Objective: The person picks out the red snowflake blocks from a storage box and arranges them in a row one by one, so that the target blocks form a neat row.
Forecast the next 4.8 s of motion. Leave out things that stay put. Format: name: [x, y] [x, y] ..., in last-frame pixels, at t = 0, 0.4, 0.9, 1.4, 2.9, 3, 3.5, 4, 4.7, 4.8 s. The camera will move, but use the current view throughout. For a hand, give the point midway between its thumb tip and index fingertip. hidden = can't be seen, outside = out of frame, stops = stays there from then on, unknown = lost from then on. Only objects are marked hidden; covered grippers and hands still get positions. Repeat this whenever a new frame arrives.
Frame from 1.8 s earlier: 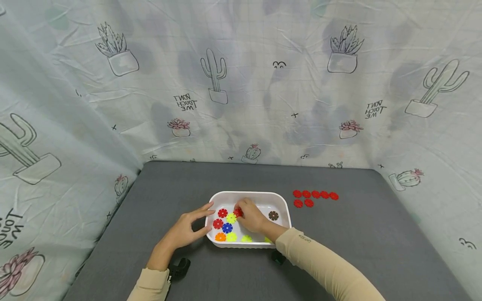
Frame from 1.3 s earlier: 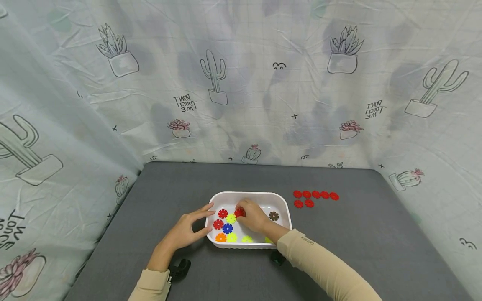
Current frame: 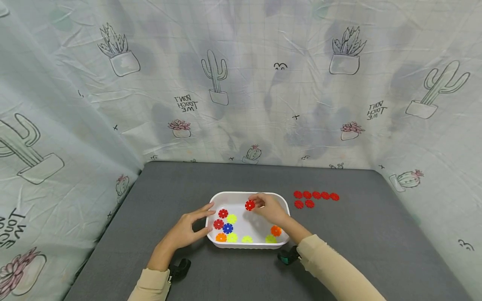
red snowflake block: [250, 205] [264, 199] [291, 200] [317, 200] [319, 203] stops
right hand: [249, 207] [264, 200] [292, 200] [317, 202] [321, 204] [322, 204] [325, 203] [315, 199] [272, 200] [264, 201]

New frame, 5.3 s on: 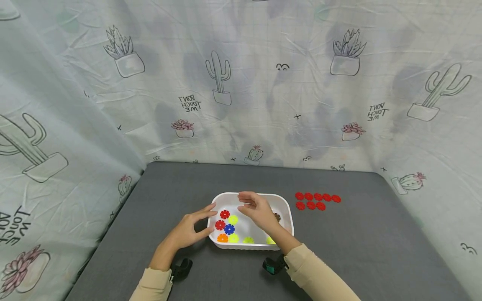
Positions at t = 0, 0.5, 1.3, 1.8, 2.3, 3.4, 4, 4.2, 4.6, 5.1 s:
red snowflake block: [224, 214] [224, 214] [224, 214] [224, 214] [225, 214] [227, 208] [231, 204] [239, 200] [264, 192] [300, 192]
right hand: [236, 202] [221, 203] [221, 210] [221, 213] [220, 215] [221, 210] [228, 205] [238, 202] [263, 194] [300, 193]

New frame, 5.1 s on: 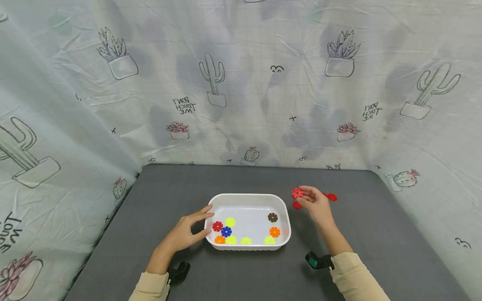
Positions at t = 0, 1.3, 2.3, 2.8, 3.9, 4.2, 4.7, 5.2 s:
red snowflake block: [297, 193] [328, 203] hidden hidden [326, 207] stops
right hand: [297, 194] [328, 204] [325, 201] [301, 196] [225, 209] [216, 217] [213, 227] [211, 229]

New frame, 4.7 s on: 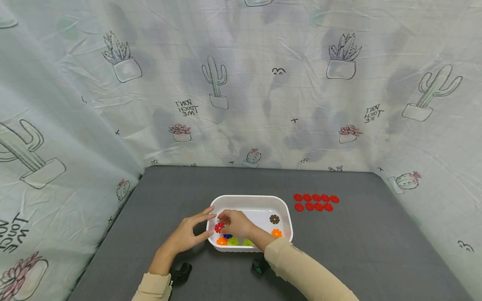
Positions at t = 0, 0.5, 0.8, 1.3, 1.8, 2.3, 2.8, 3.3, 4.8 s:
red snowflake block: [219, 227] [219, 227] [219, 226] [220, 225] [224, 221] [227, 217] [246, 209] [283, 203] hidden
right hand: [215, 228] [214, 230] [215, 230] [215, 229] [217, 225] [224, 218] [244, 211] [282, 205] unknown

